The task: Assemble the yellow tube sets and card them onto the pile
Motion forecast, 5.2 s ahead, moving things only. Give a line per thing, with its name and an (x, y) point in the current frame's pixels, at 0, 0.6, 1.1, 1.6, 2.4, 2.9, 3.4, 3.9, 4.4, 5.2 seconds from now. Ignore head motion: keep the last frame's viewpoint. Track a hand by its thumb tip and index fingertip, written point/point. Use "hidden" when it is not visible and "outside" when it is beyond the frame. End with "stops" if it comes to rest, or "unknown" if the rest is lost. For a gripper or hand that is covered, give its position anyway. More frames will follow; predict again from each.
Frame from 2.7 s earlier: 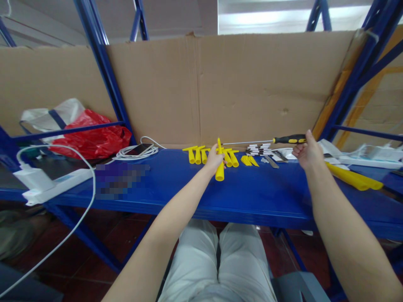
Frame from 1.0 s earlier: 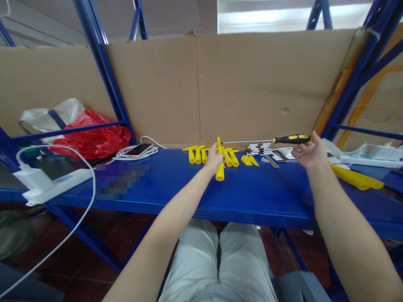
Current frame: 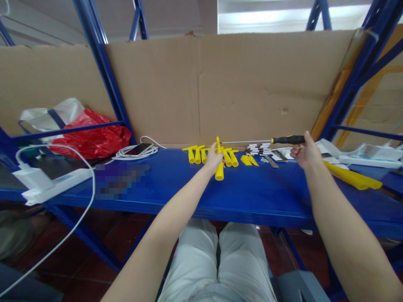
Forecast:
black and yellow screwdriver: (274, 140) (276, 142) (278, 142) (271, 151) (259, 155) (249, 167) (243, 168) (240, 168) stops
left hand: (223, 153)/(217, 142) (224, 154)/(219, 142) (224, 154)/(219, 140) (222, 153)/(218, 141) (224, 161)/(222, 149) stops
right hand: (305, 131)/(300, 140) (308, 132)/(302, 142) (306, 135)/(301, 139) (294, 138)/(293, 139) (277, 143)/(277, 148) (258, 161)/(265, 166) (253, 171)/(259, 168) (250, 167)/(256, 168) (269, 163)/(272, 160) (276, 156)/(276, 154)

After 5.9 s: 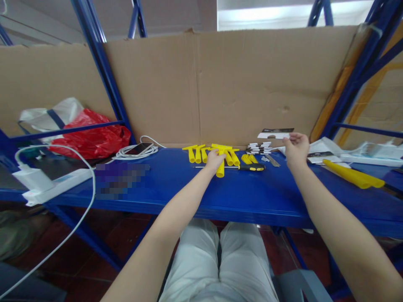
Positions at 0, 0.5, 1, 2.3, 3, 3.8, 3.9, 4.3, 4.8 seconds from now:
yellow T-shaped scraper handle: (221, 161) (219, 160) (218, 160) (207, 155) (213, 159) (221, 164) stops
black and white packaging card: (276, 133) (243, 129) (241, 137) (230, 154) (236, 144) (244, 147) (242, 147) (236, 148) (233, 149)
left hand: (225, 157)/(224, 150) (219, 150)/(219, 149) (218, 150)/(218, 149) (201, 148)/(200, 146) (206, 149)/(207, 147) (221, 150)/(224, 146) stops
right hand: (283, 138)/(290, 135) (252, 136)/(257, 129) (250, 143)/(254, 137) (240, 157)/(245, 154) (243, 151)/(246, 147) (236, 155)/(231, 155) (234, 156)/(230, 156) (231, 158)/(223, 157) (243, 151)/(239, 144)

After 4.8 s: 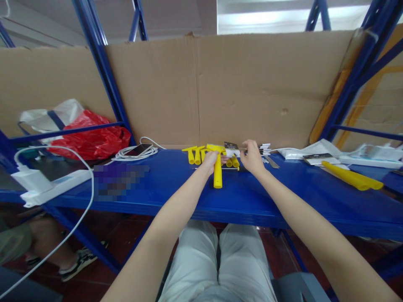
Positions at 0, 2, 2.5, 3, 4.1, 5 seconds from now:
yellow T-shaped scraper handle: (218, 166) (224, 162) (229, 166) (235, 170) (238, 172) (238, 172)
black and white packaging card: (232, 150) (219, 155) (223, 154) (226, 150) (232, 149) (228, 151)
left hand: (220, 154)/(224, 150) (208, 147)/(215, 144) unknown
right hand: (242, 152)/(239, 145) (229, 154)/(231, 158) (231, 151)/(234, 155) (233, 148)/(236, 153) (240, 150)/(241, 147) (237, 150)/(242, 148)

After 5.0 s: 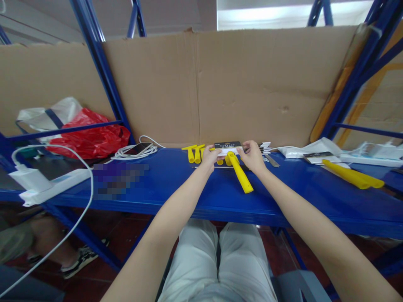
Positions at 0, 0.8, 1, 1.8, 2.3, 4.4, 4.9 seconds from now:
yellow T-shaped scraper handle: (238, 170) (243, 171) (243, 171) (317, 166) (333, 169) (333, 173) (333, 173)
black and white packaging card: (228, 149) (226, 150) (225, 150) (309, 142) (317, 154) stops
yellow T-shaped scraper handle: hidden hidden hidden hidden hidden (220, 150) (238, 147)
left hand: (222, 151)/(216, 143) (220, 151)/(216, 144) (220, 149)/(215, 144) (221, 149)/(219, 146) (222, 151)/(221, 147) (221, 152)/(217, 150) (226, 151)/(223, 149)
right hand: (237, 149)/(242, 146) (229, 164)/(224, 160) (228, 164)/(223, 160) (306, 158)/(304, 155) (314, 163)/(313, 162) (251, 157)/(247, 157) (258, 143)/(257, 145)

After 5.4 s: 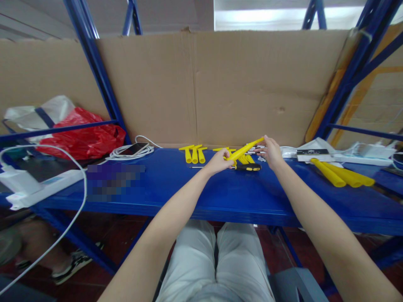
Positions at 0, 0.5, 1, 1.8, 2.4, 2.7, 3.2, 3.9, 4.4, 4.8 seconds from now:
yellow T-shaped scraper handle: (246, 148) (237, 155) (226, 162) (218, 165) stops
flat metal blade: (269, 161) (269, 161) (269, 161) (269, 161) (269, 161) (268, 160) (268, 160) (237, 154) stops
left hand: (232, 163)/(228, 157) (231, 167)/(233, 154) (227, 166)/(232, 152) (222, 163)/(231, 156) (221, 164)/(231, 157) (222, 165)/(232, 158) (222, 165)/(233, 158) (223, 165)/(233, 158) (222, 164)/(234, 157) (223, 161)/(234, 156)
right hand: (262, 134)/(259, 139) (253, 146)/(250, 145) (242, 154)/(238, 151) (236, 158)/(234, 156) (263, 158)/(273, 160) (262, 157)/(272, 161) (262, 156)/(272, 161) (241, 155)/(245, 158) (241, 159)/(243, 161) (240, 158)/(242, 160)

